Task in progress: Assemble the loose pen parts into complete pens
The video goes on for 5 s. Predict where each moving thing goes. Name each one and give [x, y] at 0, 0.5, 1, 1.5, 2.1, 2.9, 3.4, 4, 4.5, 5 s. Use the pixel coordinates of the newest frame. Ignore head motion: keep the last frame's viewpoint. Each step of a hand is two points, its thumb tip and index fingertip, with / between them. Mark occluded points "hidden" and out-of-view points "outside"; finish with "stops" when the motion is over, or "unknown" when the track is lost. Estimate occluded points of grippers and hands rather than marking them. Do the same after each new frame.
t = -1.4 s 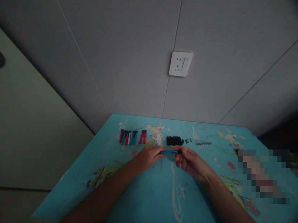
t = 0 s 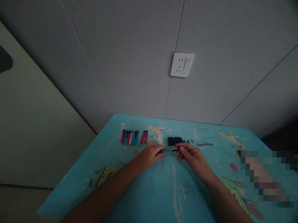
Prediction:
blue pen: [168, 151] [174, 148] [170, 149] [176, 161] [178, 157] [183, 157] [183, 156] [181, 158] [184, 156] [183, 157]
black pen grip with tip: hidden [163, 148] [159, 145] [165, 158] [166, 151] [160, 144] [164, 156] [167, 157] [168, 154] [166, 146]
left hand: [166, 156]/[168, 151] [165, 151]/[165, 147] [156, 138]/[160, 143] [170, 159]/[167, 163] [164, 147]/[162, 151] [157, 143]/[160, 141] [164, 149]/[165, 152] [167, 152]/[168, 152] [166, 151]/[166, 148] [162, 145]/[160, 142]
right hand: [182, 147]/[176, 145] [184, 145]/[183, 153] [178, 152]/[173, 147] [173, 160]/[173, 168] [174, 155]/[170, 156] [179, 155]/[174, 154] [177, 155]/[173, 153] [176, 156]/[171, 155] [177, 154]/[172, 153] [177, 154]/[173, 153]

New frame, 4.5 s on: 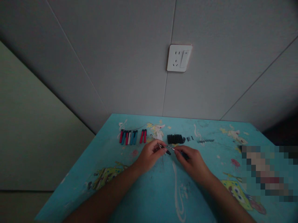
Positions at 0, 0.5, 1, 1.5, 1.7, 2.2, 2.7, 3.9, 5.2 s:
blue pen: [184, 154] [184, 155] [181, 155] [181, 155] [181, 155] [178, 154] [177, 155] [177, 153] [174, 143]
black pen grip with tip: [168, 152] [165, 145] [169, 150] [169, 149] [169, 149] [168, 151] [168, 153] [168, 151] [163, 142]
left hand: [166, 149]/[165, 147] [162, 143]/[159, 140] [166, 150]/[166, 147] [163, 146]/[163, 148] [163, 148]/[163, 150] [163, 148]/[158, 156] [162, 154]/[161, 155] [163, 151]/[166, 149] [157, 145]/[159, 142]
right hand: [177, 152]/[172, 152] [177, 152]/[173, 151] [174, 155]/[171, 152] [176, 155]/[172, 152] [176, 155]/[172, 152] [176, 158]/[172, 153] [175, 157]/[172, 155] [176, 152]/[173, 152] [184, 145]/[181, 139]

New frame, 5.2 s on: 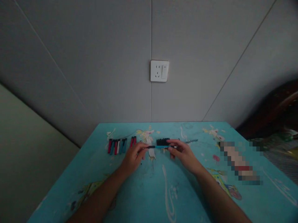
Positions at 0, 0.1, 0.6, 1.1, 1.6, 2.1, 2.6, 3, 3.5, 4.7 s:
blue pen: [162, 147] [161, 147] [162, 147] [166, 150] [188, 153] [188, 153] [186, 156] [185, 158] [184, 157] [180, 157]
black pen grip with tip: [151, 147] [152, 147] [153, 148] [157, 153] [178, 159] [179, 161] [177, 163] [177, 165] [176, 165] [171, 166]
left hand: [146, 150]/[149, 148] [146, 151]/[149, 148] [147, 152]/[150, 149] [155, 158]/[156, 154] [157, 167]/[161, 165] [158, 168]/[161, 167] [158, 168]/[161, 167] [158, 168]/[161, 168] [158, 169]/[161, 168] [164, 172]/[167, 167]
right hand: [171, 147]/[168, 142] [170, 147]/[168, 148] [171, 147]/[168, 145] [184, 139]/[172, 141] [201, 143]/[200, 150] [201, 141]/[197, 151] [196, 143]/[195, 152] [193, 143]/[193, 152] [194, 143]/[190, 151] [192, 142]/[187, 148]

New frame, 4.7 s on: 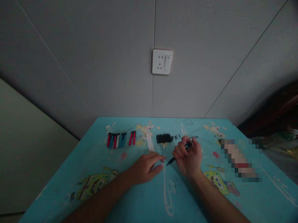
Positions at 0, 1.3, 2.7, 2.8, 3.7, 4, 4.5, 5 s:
blue pen: [180, 153] [181, 151] [179, 150] [172, 149] [198, 126] [192, 123] [191, 126] [191, 126]
black pen grip with tip: [171, 162] hidden [167, 162] [165, 156] hidden hidden [198, 130] [198, 130]
left hand: [163, 167]/[166, 163] [170, 171]/[168, 174] [166, 165]/[165, 176] [163, 159]/[163, 170] [134, 141]/[139, 140] [134, 141]/[137, 142] [138, 139]/[139, 138] [140, 139]/[140, 140]
right hand: [193, 139]/[187, 144] [187, 142]/[181, 161] [187, 141]/[179, 147] [178, 143]/[168, 144] [198, 128]/[197, 127] [195, 125]/[195, 124] [149, 140]/[148, 138] [145, 139]/[147, 139]

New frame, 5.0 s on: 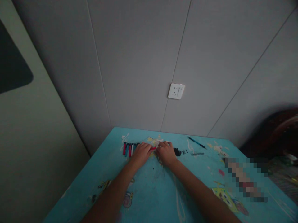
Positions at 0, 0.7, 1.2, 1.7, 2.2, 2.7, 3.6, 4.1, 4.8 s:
red pen barrel: [152, 149] [163, 156] [164, 152] [168, 156] [169, 156] [167, 152] [178, 157] stops
white ink refill: hidden [168, 157] [173, 156] [171, 160] [172, 161] [166, 167] hidden hidden hidden
left hand: [153, 150]/[152, 151] [163, 159]/[162, 158] [159, 157]/[162, 154] [164, 160]/[166, 156] [165, 162]/[167, 158] [163, 156]/[162, 147] [167, 157]/[172, 154] [175, 167]/[178, 159] [176, 167]/[179, 159]
right hand: [157, 151]/[158, 151] [170, 159]/[166, 156] [176, 160]/[173, 156] [175, 165]/[171, 159] [175, 167]/[172, 160] [170, 168]/[166, 165] [179, 157]/[176, 155] [176, 157]/[174, 158] [177, 158]/[171, 159]

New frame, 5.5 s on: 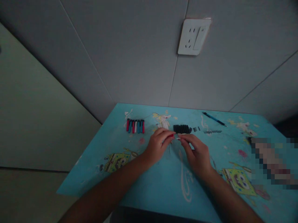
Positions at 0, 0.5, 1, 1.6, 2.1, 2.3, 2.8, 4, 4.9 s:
red pen barrel: [171, 136] [172, 138] [166, 142] [166, 144] [159, 127] [159, 129] [166, 139] [164, 136] [165, 136]
white ink refill: [180, 139] [178, 136] [172, 141] [173, 141] [176, 134] [177, 130] [173, 138] [169, 135] [173, 135]
black pen grip: hidden hidden hidden hidden hidden hidden hidden [191, 130] [184, 136]
left hand: [174, 138]/[178, 134] [176, 140]/[179, 137] [170, 144]/[170, 141] [171, 146]/[170, 143] [163, 128]/[164, 128] [163, 130]/[162, 130] [168, 141]/[166, 139] [166, 136]/[166, 137] [167, 138]/[167, 138]
right hand: [183, 142]/[178, 137] [183, 145]/[178, 135] [172, 145]/[171, 142] [176, 140]/[176, 143] [184, 137]/[181, 135] [187, 135]/[183, 132] [181, 140]/[176, 138] [193, 133]/[192, 131] [182, 137]/[179, 137]

